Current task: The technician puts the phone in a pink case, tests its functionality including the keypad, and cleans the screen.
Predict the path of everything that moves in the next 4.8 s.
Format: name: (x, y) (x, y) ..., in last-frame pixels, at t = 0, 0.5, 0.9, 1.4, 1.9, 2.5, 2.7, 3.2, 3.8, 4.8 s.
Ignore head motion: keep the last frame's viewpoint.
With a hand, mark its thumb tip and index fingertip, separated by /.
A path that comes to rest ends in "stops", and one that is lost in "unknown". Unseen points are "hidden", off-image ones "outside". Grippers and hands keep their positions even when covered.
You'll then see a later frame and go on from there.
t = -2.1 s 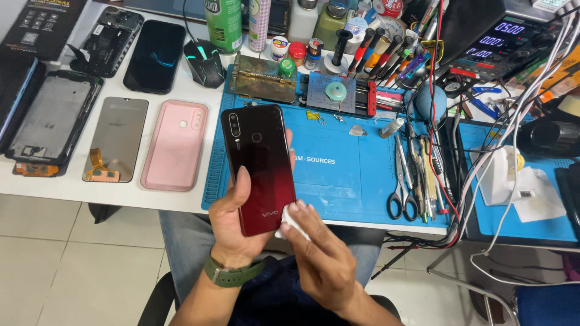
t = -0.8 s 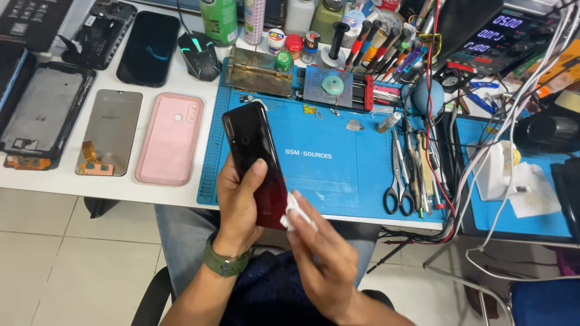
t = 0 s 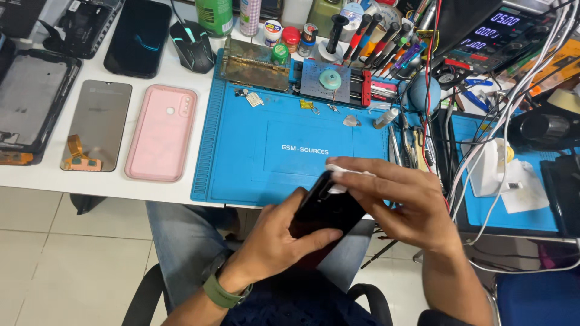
red and black Vivo smartphone: (322, 217) (297, 227) (296, 208) (289, 199) (293, 181) (284, 195) (280, 193) (279, 198) (276, 196) (282, 219)
crumpled white cleaning wipe: (343, 176) (288, 160) (275, 209) (300, 153) (298, 206) (289, 151) (279, 164) (283, 145) (259, 182) (280, 169)
left hand: (337, 234)/(310, 220) (257, 178)/(302, 169) (252, 161)/(309, 181) (275, 166)/(296, 163) (278, 155)/(294, 145) (265, 172)/(295, 170) (245, 167)/(295, 164) (231, 168)/(294, 160) (215, 173)/(296, 166) (235, 187)/(301, 187)
right hand: (356, 191)/(339, 179) (299, 179)/(279, 178) (291, 226)/(267, 222) (310, 174)/(292, 171) (308, 226)/(290, 220) (301, 175)/(283, 161) (289, 192)/(270, 176) (294, 171)/(270, 161) (277, 208)/(250, 193) (298, 200)/(270, 186)

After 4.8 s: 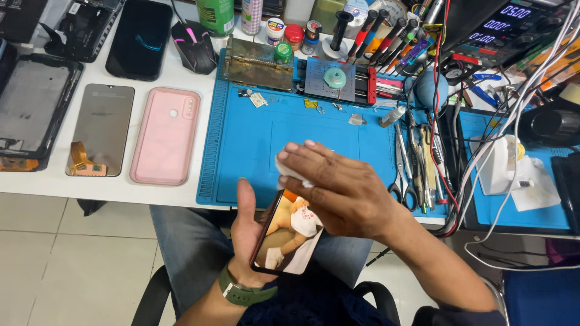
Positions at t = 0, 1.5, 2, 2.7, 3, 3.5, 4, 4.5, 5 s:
red and black Vivo smartphone: (291, 220) (284, 188) (269, 161) (250, 165) (282, 188) (315, 218) (300, 210) (295, 190) (295, 196)
crumpled white cleaning wipe: (290, 170) (307, 130) (257, 224) (324, 216) (310, 185) (343, 174) (286, 150) (299, 168) (295, 190)
left hand: (243, 188)/(309, 188) (267, 177)/(293, 153) (248, 149)/(270, 121) (257, 160)/(253, 145) (295, 185)/(287, 174) (331, 223)/(328, 207) (253, 174)/(321, 175) (242, 162)/(308, 160) (239, 169)/(312, 165)
right hand: (309, 202)/(280, 188) (317, 154)/(302, 143) (269, 246)/(256, 233) (325, 233)/(335, 208) (315, 208)/(319, 188) (354, 195)/(349, 182) (308, 168)/(286, 159) (330, 194)/(288, 194) (323, 222)/(287, 215)

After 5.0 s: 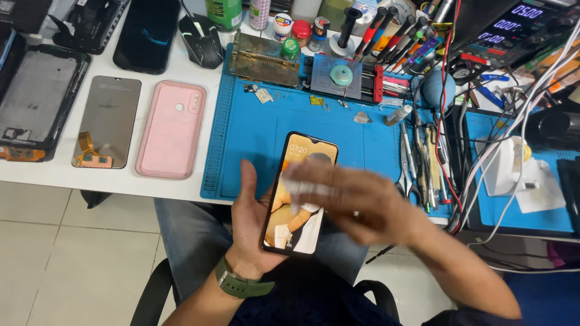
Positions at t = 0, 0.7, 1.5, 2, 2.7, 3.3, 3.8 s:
red and black Vivo smartphone: (299, 194) (284, 194) (298, 192) (310, 229) (310, 214) (302, 219) (305, 225)
crumpled white cleaning wipe: (302, 187) (291, 175) (429, 145) stops
left hand: (244, 166)/(317, 163) (243, 174)/(296, 160) (269, 173)/(323, 162) (280, 211)/(321, 205) (270, 221)/(313, 209) (271, 225)/(297, 204) (287, 217)/(309, 210)
right hand: (328, 221)/(293, 213) (320, 193)/(289, 189) (240, 311)/(211, 247) (248, 226)/(231, 137) (236, 291)/(213, 207) (285, 218)/(275, 137) (234, 311)/(210, 223)

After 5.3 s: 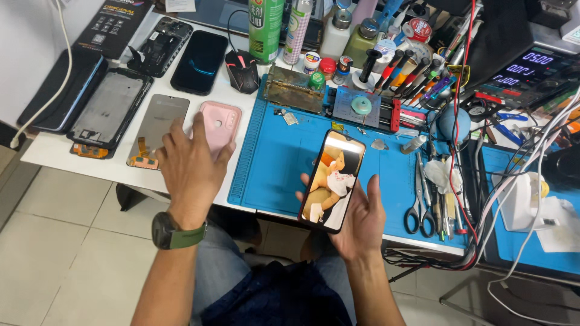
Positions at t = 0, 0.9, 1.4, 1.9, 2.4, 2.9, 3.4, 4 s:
red and black Vivo smartphone: (332, 181) (336, 182) (336, 201) (334, 206) (327, 205) (300, 160) (306, 165) (331, 155)
pink phone case: (214, 140) (329, 175) (338, 196) (337, 202) (329, 201) (300, 159) (306, 163) (331, 154)
left hand: (234, 151)/(199, 120) (306, 174)/(324, 164) (310, 185)/(328, 193) (310, 192)/(322, 207) (302, 191)/(318, 200) (269, 148)/(291, 147) (276, 153)/(313, 135) (313, 167)/(294, 124)
right hand: (377, 182)/(336, 162) (368, 187)/(370, 155) (384, 168)/(355, 155) (367, 166)/(352, 167) (353, 162)/(346, 172) (330, 210)/(319, 199) (328, 223)/(321, 206) (352, 214)/(333, 189)

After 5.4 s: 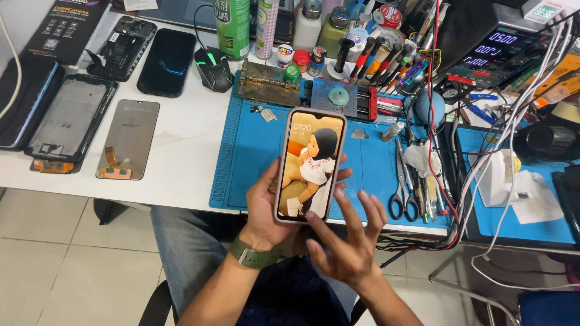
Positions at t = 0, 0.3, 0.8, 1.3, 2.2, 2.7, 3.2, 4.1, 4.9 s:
red and black Vivo smartphone: (310, 167) (309, 174) (310, 156) (301, 159) (301, 159) (300, 160) (301, 161) (295, 178) (301, 188)
pink phone case: (310, 167) (309, 174) (310, 156) (301, 159) (301, 159) (300, 160) (301, 161) (295, 178) (301, 188)
crumpled white cleaning wipe: (420, 158) (420, 158) (420, 158) (420, 158) (420, 158) (420, 158) (420, 158) (436, 165) (380, 162)
left hand: (280, 163)/(328, 151) (282, 163)/(319, 154) (283, 143)/(318, 140) (274, 149)/(313, 141) (273, 144)/(310, 142) (274, 147)/(309, 144) (273, 148)/(308, 144) (266, 159)/(309, 158) (272, 175)/(316, 171)
right hand: (312, 243)/(313, 216) (369, 166)/(373, 159) (371, 182)/(368, 182) (310, 220)/(310, 196) (364, 172)/(351, 192) (372, 177)/(364, 183) (358, 175)/(353, 176) (423, 192)/(419, 163) unknown

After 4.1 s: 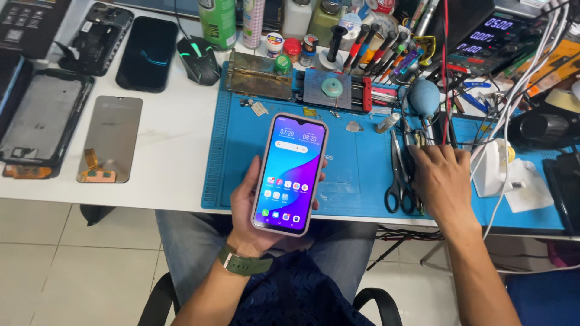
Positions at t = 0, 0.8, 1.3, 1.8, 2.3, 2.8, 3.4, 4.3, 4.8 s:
red and black Vivo smartphone: (290, 175) (297, 185) (299, 197) (296, 196) (296, 199) (293, 199) (280, 191) (290, 202) (289, 197)
pink phone case: (290, 175) (297, 185) (299, 197) (296, 196) (296, 199) (293, 199) (280, 191) (289, 202) (289, 197)
crumpled white cleaning wipe: (430, 156) (378, 157) (319, 158) (272, 173) (260, 193) (283, 168) (280, 183) (285, 150) (243, 226)
left hand: (258, 157)/(304, 154) (266, 173)/(312, 167) (271, 183)/(309, 177) (242, 181)/(302, 172) (238, 181)/(305, 173) (239, 183)/(297, 171) (232, 184)/(287, 172) (227, 186)/(294, 169) (223, 184)/(297, 177)

